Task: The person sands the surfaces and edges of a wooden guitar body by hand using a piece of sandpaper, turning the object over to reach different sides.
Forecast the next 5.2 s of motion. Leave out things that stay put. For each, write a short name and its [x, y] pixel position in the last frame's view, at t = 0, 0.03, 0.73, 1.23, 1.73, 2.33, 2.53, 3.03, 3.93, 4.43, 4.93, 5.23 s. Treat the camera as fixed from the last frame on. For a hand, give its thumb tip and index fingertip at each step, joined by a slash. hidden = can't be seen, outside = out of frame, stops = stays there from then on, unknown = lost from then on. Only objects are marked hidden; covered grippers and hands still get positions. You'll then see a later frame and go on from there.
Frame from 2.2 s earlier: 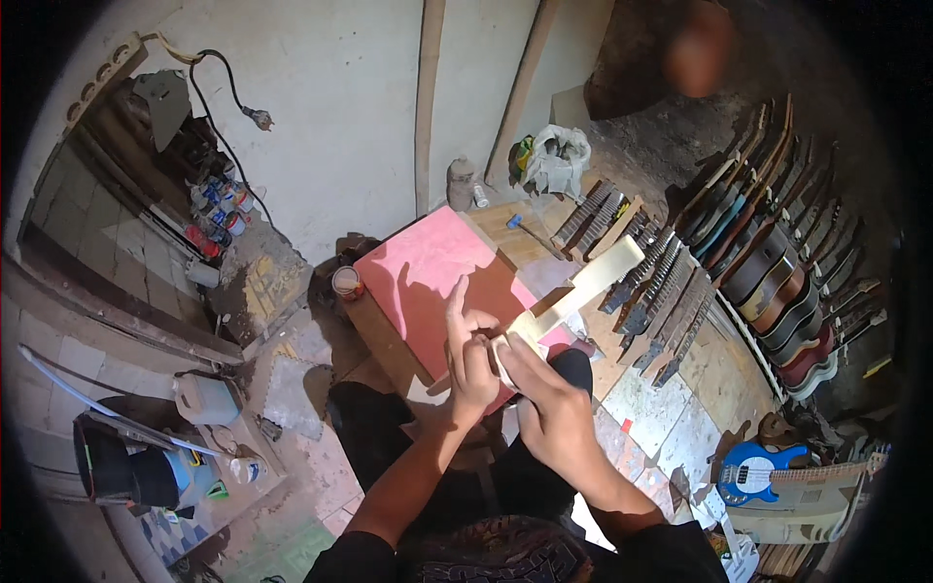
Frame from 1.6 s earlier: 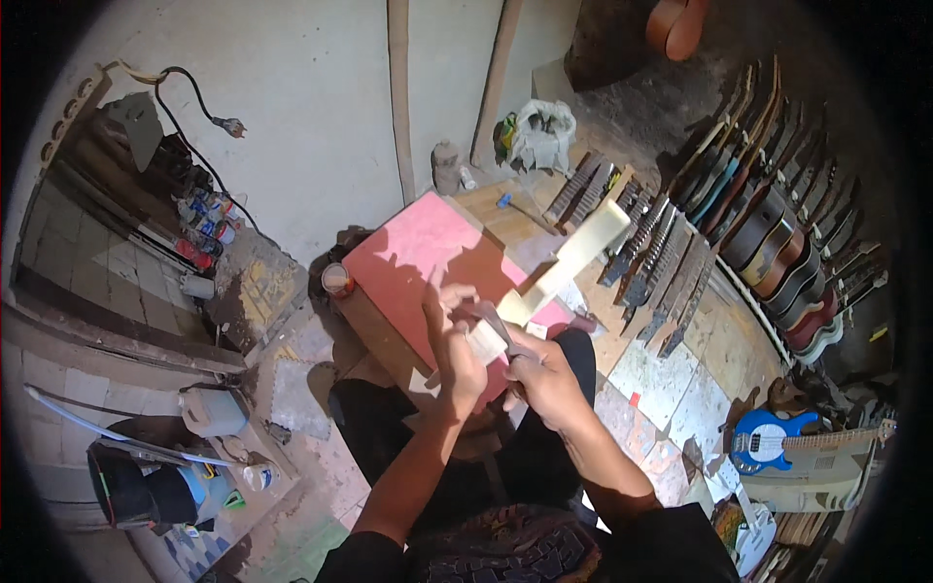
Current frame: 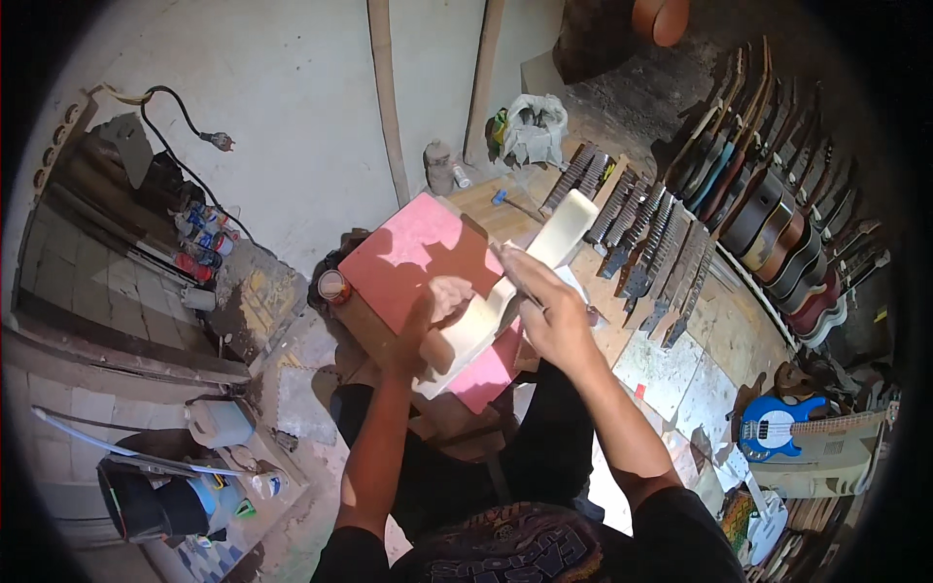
unfinished wooden guitar body: [503, 297] [496, 300] [489, 303] [488, 305] [484, 306] [480, 305] [486, 300] [483, 298] [486, 287] [482, 285] [477, 304] [476, 294]
folded piece of sandpaper: [504, 258] [496, 261] [492, 280] [498, 279] [491, 282] [487, 281] [495, 265] [460, 348] [459, 343] [453, 339] [469, 285] [466, 213]
left hand: [452, 318]/[465, 294] [450, 312]/[462, 287] [478, 325]/[476, 314] [459, 319]/[465, 294] [458, 327]/[469, 287] [452, 318]/[456, 285] [412, 310]/[430, 308] [418, 316]/[426, 324] [409, 317]/[420, 321] [409, 310]/[419, 309] [421, 307]/[421, 319] [444, 307]/[420, 301]
right hand: [535, 304]/[509, 260] [528, 305]/[502, 263] [513, 315]/[490, 269] [516, 311]/[494, 265] [510, 314]/[487, 268] [505, 313]/[483, 268] [517, 301]/[494, 254] [464, 383]/[452, 320] [477, 366]/[459, 317] [459, 378]/[437, 329] [509, 297]/[470, 274] [477, 256]/[468, 217]

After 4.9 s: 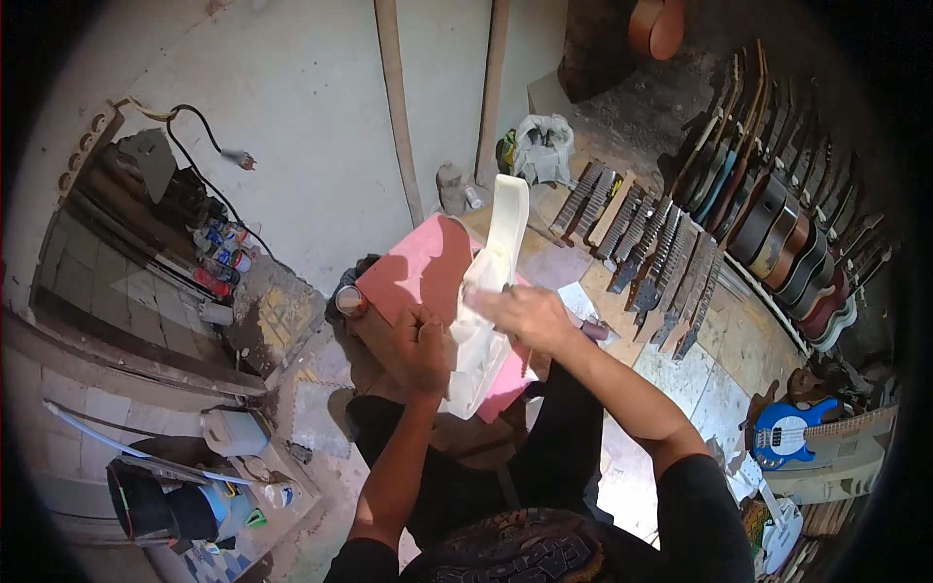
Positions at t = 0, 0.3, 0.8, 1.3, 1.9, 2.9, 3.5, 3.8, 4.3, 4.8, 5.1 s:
unfinished wooden guitar body: [483, 312] [482, 303] [473, 294] [486, 292] [487, 291] [486, 322] [480, 324] [480, 329] [475, 326] [475, 318] [473, 317]
folded piece of sandpaper: [475, 296] [471, 227] [486, 237] [504, 224] [477, 227] [537, 262] [494, 299] [494, 297] [487, 298] [475, 306] [462, 319]
left hand: [430, 315]/[430, 327] [452, 316]/[429, 310] [463, 304]/[416, 292] [459, 308]/[453, 282] [493, 330]/[494, 307] [504, 332]/[482, 300] [500, 323]/[472, 298] [500, 332]/[469, 307] [491, 329]/[466, 306] [486, 309]/[473, 297] [475, 313]/[461, 299]
right hand: [514, 306]/[476, 285] [482, 267]/[473, 231] [482, 251]/[487, 228] [499, 237]/[495, 217] [480, 240]/[465, 218] [540, 287]/[536, 250] [517, 345]/[495, 302] [515, 343]/[490, 299] [508, 341]/[485, 298] [493, 355]/[463, 320] [488, 355]/[456, 312]

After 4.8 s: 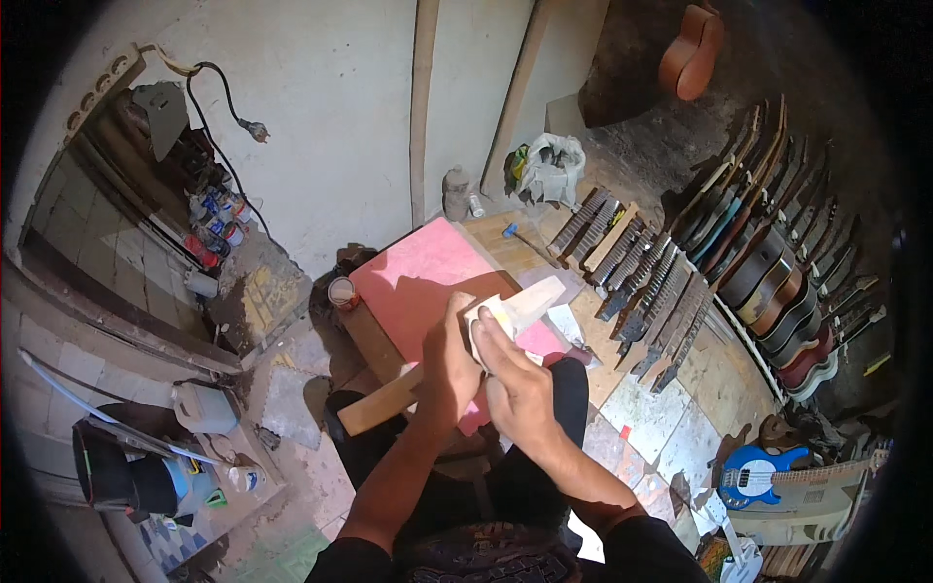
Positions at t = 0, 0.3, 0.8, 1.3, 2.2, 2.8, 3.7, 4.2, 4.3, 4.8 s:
unfinished wooden guitar body: [478, 332] [477, 331] [472, 334] [474, 334] [470, 334] [469, 342] [474, 351] [476, 356] [469, 358] [467, 361]
folded piece of sandpaper: [483, 321] [467, 332] [536, 289] [500, 316] [489, 319] [487, 322] [519, 310] [545, 300] [528, 307] [539, 305]
left hand: [491, 325]/[479, 311] [480, 327]/[467, 311] [468, 347]/[431, 325] [470, 348]/[432, 332] [464, 351]/[431, 333] [466, 366]/[434, 346] [466, 379]/[435, 361] [467, 383]/[439, 361] [465, 381]/[435, 361] [467, 389]/[435, 369]
right hand: [493, 371]/[470, 333] [487, 370]/[464, 325] [534, 324]/[536, 288] [511, 347]/[498, 312] [500, 352]/[488, 316] [516, 345]/[502, 315] [527, 340]/[518, 312] [554, 329]/[545, 301] [535, 340]/[526, 309] [550, 338]/[535, 309]

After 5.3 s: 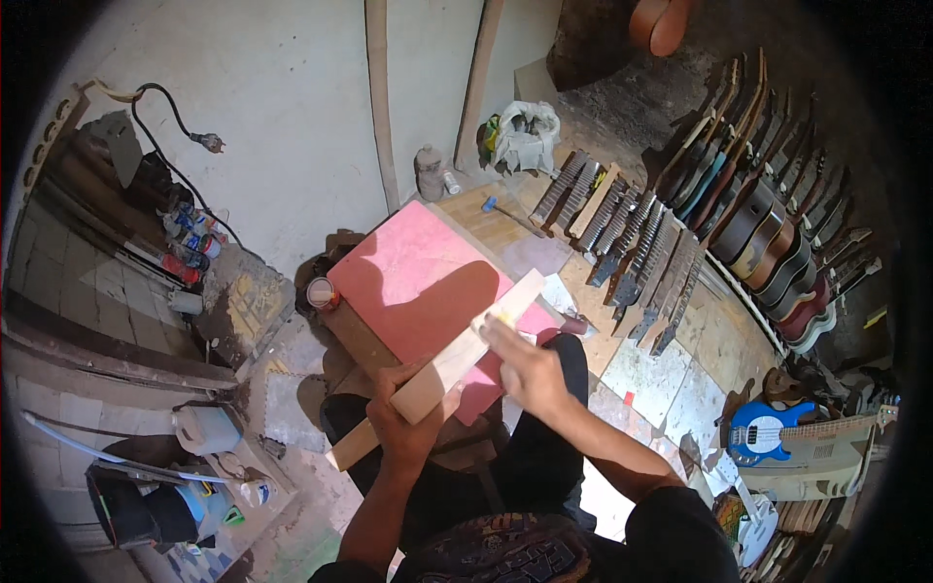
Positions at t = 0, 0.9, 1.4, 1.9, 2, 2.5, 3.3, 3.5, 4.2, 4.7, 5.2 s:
unfinished wooden guitar body: [456, 357] [450, 367] [449, 369] [447, 375] [453, 373] [460, 388] [451, 376] [449, 379] [455, 375] stops
folded piece of sandpaper: [490, 321] [521, 293] [523, 289] [551, 294] [547, 291] [547, 340] [490, 366] [490, 350] [532, 315] [513, 312] [530, 301]
left hand: [456, 387]/[418, 366] [448, 404]/[413, 384] [441, 412]/[401, 391] [441, 420]/[400, 395] [453, 428]/[420, 397] [481, 440]/[460, 409] [460, 422]/[430, 388] [461, 419]/[432, 386] [467, 415]/[431, 383] [439, 405]/[410, 375] [447, 412]/[413, 384]
right hand: [514, 361]/[488, 331] [531, 329]/[512, 296] [541, 323]/[523, 291] [563, 314]/[547, 285] [565, 323]/[546, 291] [553, 364]/[524, 340] [527, 377]/[503, 349] [521, 382]/[495, 349] [535, 345]/[535, 313] [519, 349]/[505, 323] [542, 333]/[531, 304]

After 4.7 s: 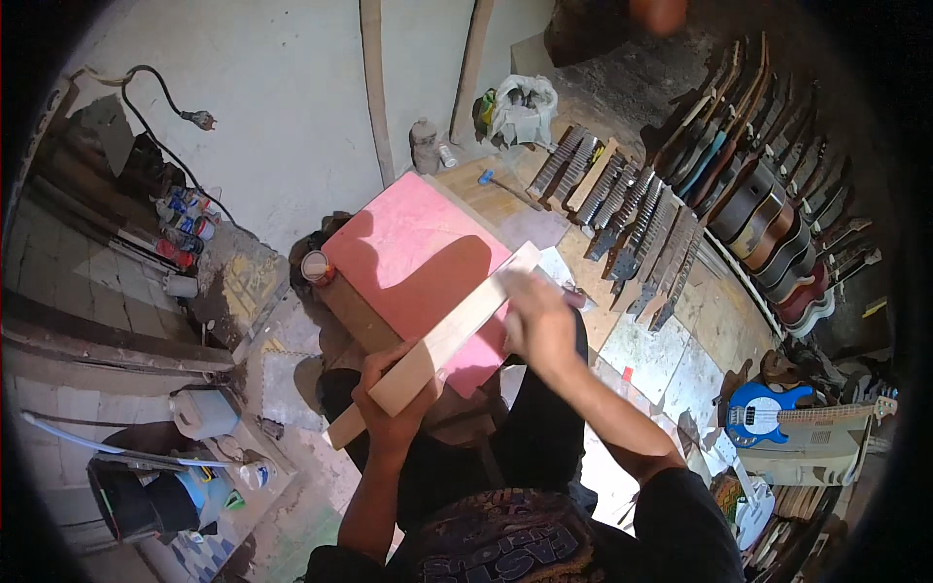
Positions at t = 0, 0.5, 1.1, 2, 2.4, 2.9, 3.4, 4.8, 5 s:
unfinished wooden guitar body: [446, 335] [448, 339] [453, 338] [451, 338] [453, 335] [454, 331] [449, 328] [446, 289] [440, 295]
folded piece of sandpaper: [510, 280] [528, 269] [535, 264] [528, 266] [531, 254] [494, 287] [495, 288] [505, 242] [450, 275]
left hand: [436, 376]/[405, 345] [444, 383]/[409, 355] [453, 386]/[418, 358] [449, 382]/[412, 355] [455, 373]/[424, 345] [447, 369]/[419, 342] [443, 362]/[415, 336] [419, 325]/[382, 315] [413, 326]/[380, 316]
right hand: [517, 319]/[502, 291] [541, 302]/[529, 272] [539, 307]/[530, 277] [535, 295]/[521, 267] [528, 291]/[518, 270] [518, 316]/[500, 288] [508, 319]/[491, 295] [491, 278]/[501, 240] [466, 302]/[457, 267]

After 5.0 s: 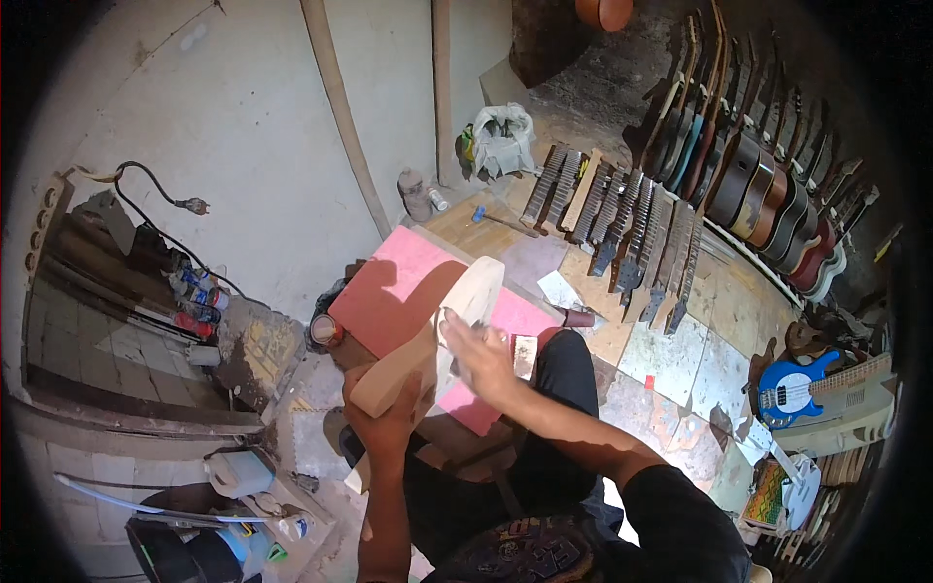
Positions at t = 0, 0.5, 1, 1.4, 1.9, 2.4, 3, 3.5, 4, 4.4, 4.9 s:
unfinished wooden guitar body: [433, 345] [433, 350] [432, 361] [436, 362] [431, 367] [421, 362] [415, 364] [413, 358] [413, 363] [438, 359] [458, 356]
folded piece of sandpaper: [445, 324] [485, 279] [475, 308] [492, 283] [469, 329] [519, 307] [527, 312] [531, 307] [542, 305] [564, 301] [579, 303]
left hand: [412, 377]/[380, 372] [428, 377]/[394, 368] [426, 395]/[390, 385] [435, 393]/[398, 382] [430, 401]/[393, 388] [395, 391]/[369, 360] [392, 357]/[332, 360] [387, 352]/[340, 354] [361, 358]/[357, 363] [404, 362]/[396, 363] [439, 363]/[440, 352]
right hand: [465, 346]/[449, 315] [494, 317]/[479, 281] [494, 333]/[473, 313] [504, 310]/[487, 288] [487, 350]/[467, 331] [514, 334]/[518, 282] [520, 339]/[520, 302] [521, 334]/[521, 299] [534, 331]/[531, 297] [553, 326]/[551, 292] [566, 324]/[567, 290]

